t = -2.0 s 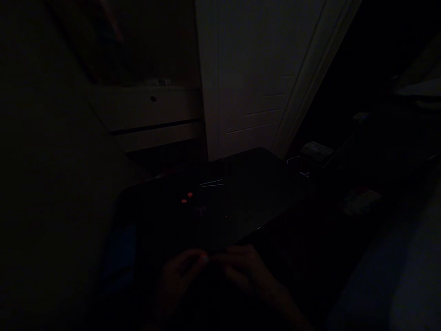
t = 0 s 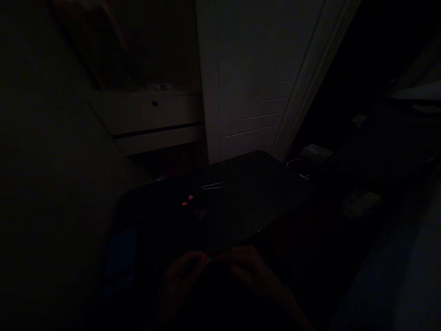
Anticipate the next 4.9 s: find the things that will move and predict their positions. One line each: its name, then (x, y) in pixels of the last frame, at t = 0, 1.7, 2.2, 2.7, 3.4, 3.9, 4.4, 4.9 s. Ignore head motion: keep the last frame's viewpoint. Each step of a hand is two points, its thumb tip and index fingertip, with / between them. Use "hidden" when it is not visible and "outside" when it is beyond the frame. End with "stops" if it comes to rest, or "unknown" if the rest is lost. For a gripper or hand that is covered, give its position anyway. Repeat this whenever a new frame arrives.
small orange block: hidden (203, 260) (200, 255) (202, 248) (205, 253) (207, 258) stops
left hand: (206, 259)/(206, 257) (209, 265)/(203, 255) (206, 258)/(203, 249) (207, 248)/(203, 244) (209, 253)/(207, 244) (205, 249)/(208, 252) (208, 249)/(210, 253) (204, 249)/(206, 248)

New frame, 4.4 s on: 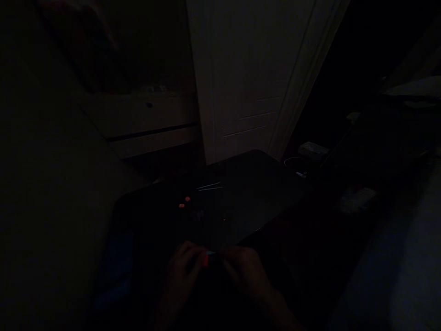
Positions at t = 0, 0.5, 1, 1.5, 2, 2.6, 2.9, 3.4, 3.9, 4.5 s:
small orange block: (205, 259) (203, 258) (202, 256) (201, 255) (202, 253) stops
right hand: (223, 260)/(210, 258) (219, 262)/(207, 257) (217, 259)/(205, 257) (215, 263)/(204, 256) (220, 255)/(209, 251) (215, 257)/(206, 259) (218, 251)/(211, 254) (218, 253)/(210, 256) (218, 250)/(211, 252) (211, 262)/(199, 258)

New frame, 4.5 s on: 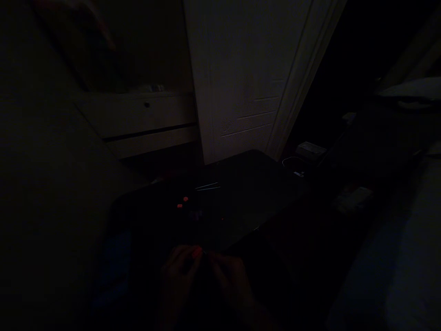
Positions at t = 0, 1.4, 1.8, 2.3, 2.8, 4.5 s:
small orange block: (196, 252) (201, 252) (199, 251) (198, 249) (195, 267) (196, 291)
small teal-tipped tool: hidden hidden (214, 243) (209, 252) (203, 269) (202, 283)
left hand: (202, 252)/(200, 250) (204, 255)/(205, 250) (201, 251)/(200, 248) (199, 252)/(198, 248) (192, 265)/(190, 262) (197, 274)/(193, 286)
right hand: (209, 261)/(197, 258) (211, 259)/(199, 255) (220, 248)/(212, 246) (212, 255)/(203, 252) (208, 266)/(204, 270) (216, 292)/(204, 281)

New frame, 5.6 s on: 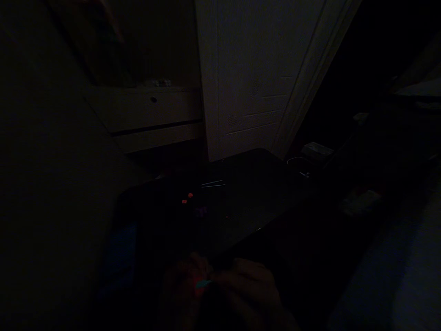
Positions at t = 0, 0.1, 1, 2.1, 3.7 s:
small orange block: (199, 286) (199, 284) (201, 265) (203, 266) (203, 274)
small teal-tipped tool: (208, 282) (208, 280) (214, 269) (213, 278) (213, 286)
left hand: (201, 274)/(196, 279) (199, 274)/(195, 278) (202, 272)/(195, 263) (202, 275)/(195, 272) (207, 274)/(193, 275)
right hand: (223, 290)/(208, 277) (227, 289)/(214, 276) (232, 280)/(227, 264) (231, 300)/(230, 274) (230, 300)/(211, 287)

